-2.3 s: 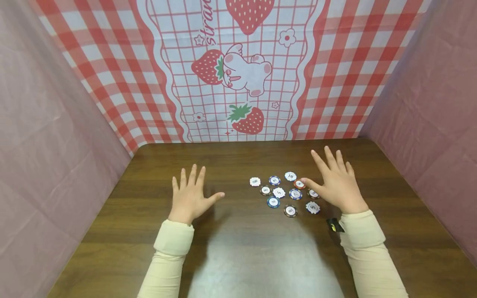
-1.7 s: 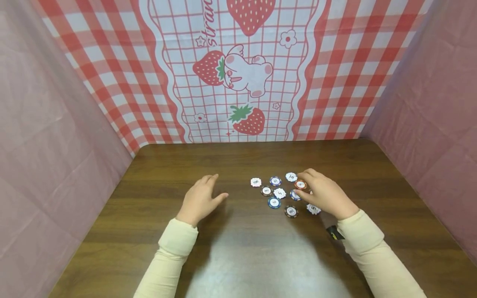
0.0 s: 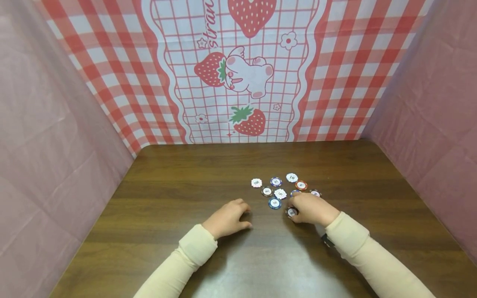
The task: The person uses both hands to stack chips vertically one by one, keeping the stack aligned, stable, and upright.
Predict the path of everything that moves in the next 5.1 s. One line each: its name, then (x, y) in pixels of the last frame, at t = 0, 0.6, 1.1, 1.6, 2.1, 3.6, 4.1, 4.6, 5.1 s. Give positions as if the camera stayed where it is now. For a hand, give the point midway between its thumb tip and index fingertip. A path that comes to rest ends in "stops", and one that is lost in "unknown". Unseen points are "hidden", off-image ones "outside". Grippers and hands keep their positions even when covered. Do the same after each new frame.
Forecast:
brown poker chip: (291, 212) (281, 216) (268, 221) (263, 225) stops
left hand: (256, 218) (257, 219) (258, 219) (258, 222) (258, 222) (263, 227) stops
right hand: (299, 213) (289, 216) (276, 221) (270, 226) (266, 227) (275, 206) (279, 203) stops

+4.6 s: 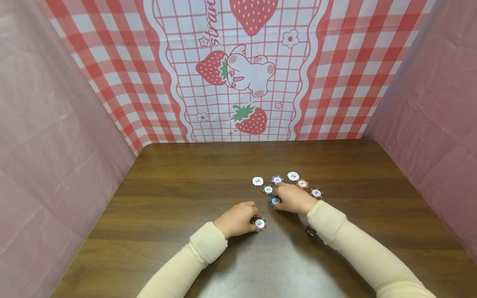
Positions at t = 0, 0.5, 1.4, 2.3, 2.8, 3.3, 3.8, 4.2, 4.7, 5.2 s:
blue poker chip: (276, 201) (275, 202) (267, 215) (262, 221) stops
right hand: (281, 203) (282, 204) (274, 216) (266, 223) (265, 223) (265, 223) (268, 218) (273, 211) (283, 199) (288, 197)

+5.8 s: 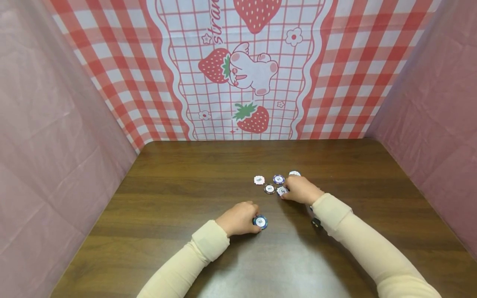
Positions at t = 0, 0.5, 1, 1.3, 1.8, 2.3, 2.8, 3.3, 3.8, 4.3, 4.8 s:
white poker chip marked 5: (282, 191) (282, 191) (283, 191) (283, 192) (276, 198) (269, 207) (264, 217) (262, 219) stops
right hand: (290, 195) (290, 194) (290, 194) (289, 194) (282, 200) (275, 209) (271, 217) (267, 221) stops

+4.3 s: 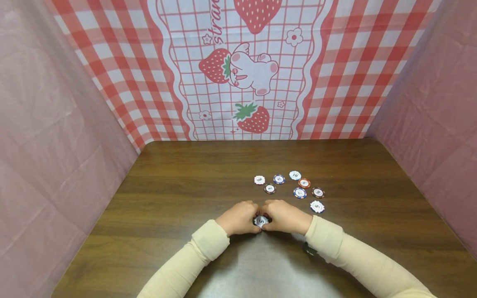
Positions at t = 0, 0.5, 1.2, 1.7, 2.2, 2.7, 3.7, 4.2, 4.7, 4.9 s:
white poker chip marked 5: (317, 206) (317, 206) (317, 206) (317, 206) (316, 206) (316, 206) (314, 204) (306, 198) (289, 200) (283, 202)
right hand: (267, 223) (266, 222) (286, 207) (308, 200) (322, 205) (322, 209) (318, 206) (310, 199) (294, 200) (287, 203)

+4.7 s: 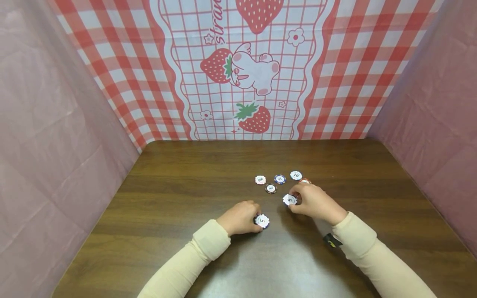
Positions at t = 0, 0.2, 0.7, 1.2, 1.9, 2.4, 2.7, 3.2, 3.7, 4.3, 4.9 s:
white poker chip marked 5: (290, 199) (284, 202) (271, 211) (264, 216) (262, 218) stops
right hand: (295, 200) (288, 203) (275, 212) (270, 217) (268, 221) (268, 222) (268, 222) (268, 222) (273, 212) (291, 198) (314, 190)

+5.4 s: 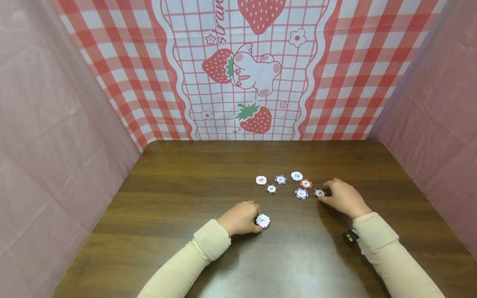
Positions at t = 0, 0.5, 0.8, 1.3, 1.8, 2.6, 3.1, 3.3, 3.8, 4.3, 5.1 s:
brown poker chip: (320, 194) (320, 194) (320, 193) (320, 192) (319, 193) (307, 194) (290, 199) (283, 202) (272, 210) (265, 216) (263, 219)
right hand: (325, 191) (326, 194) (325, 195) (323, 194) (323, 196) (313, 196) (295, 200) (289, 203) (278, 210) (271, 217) (269, 220)

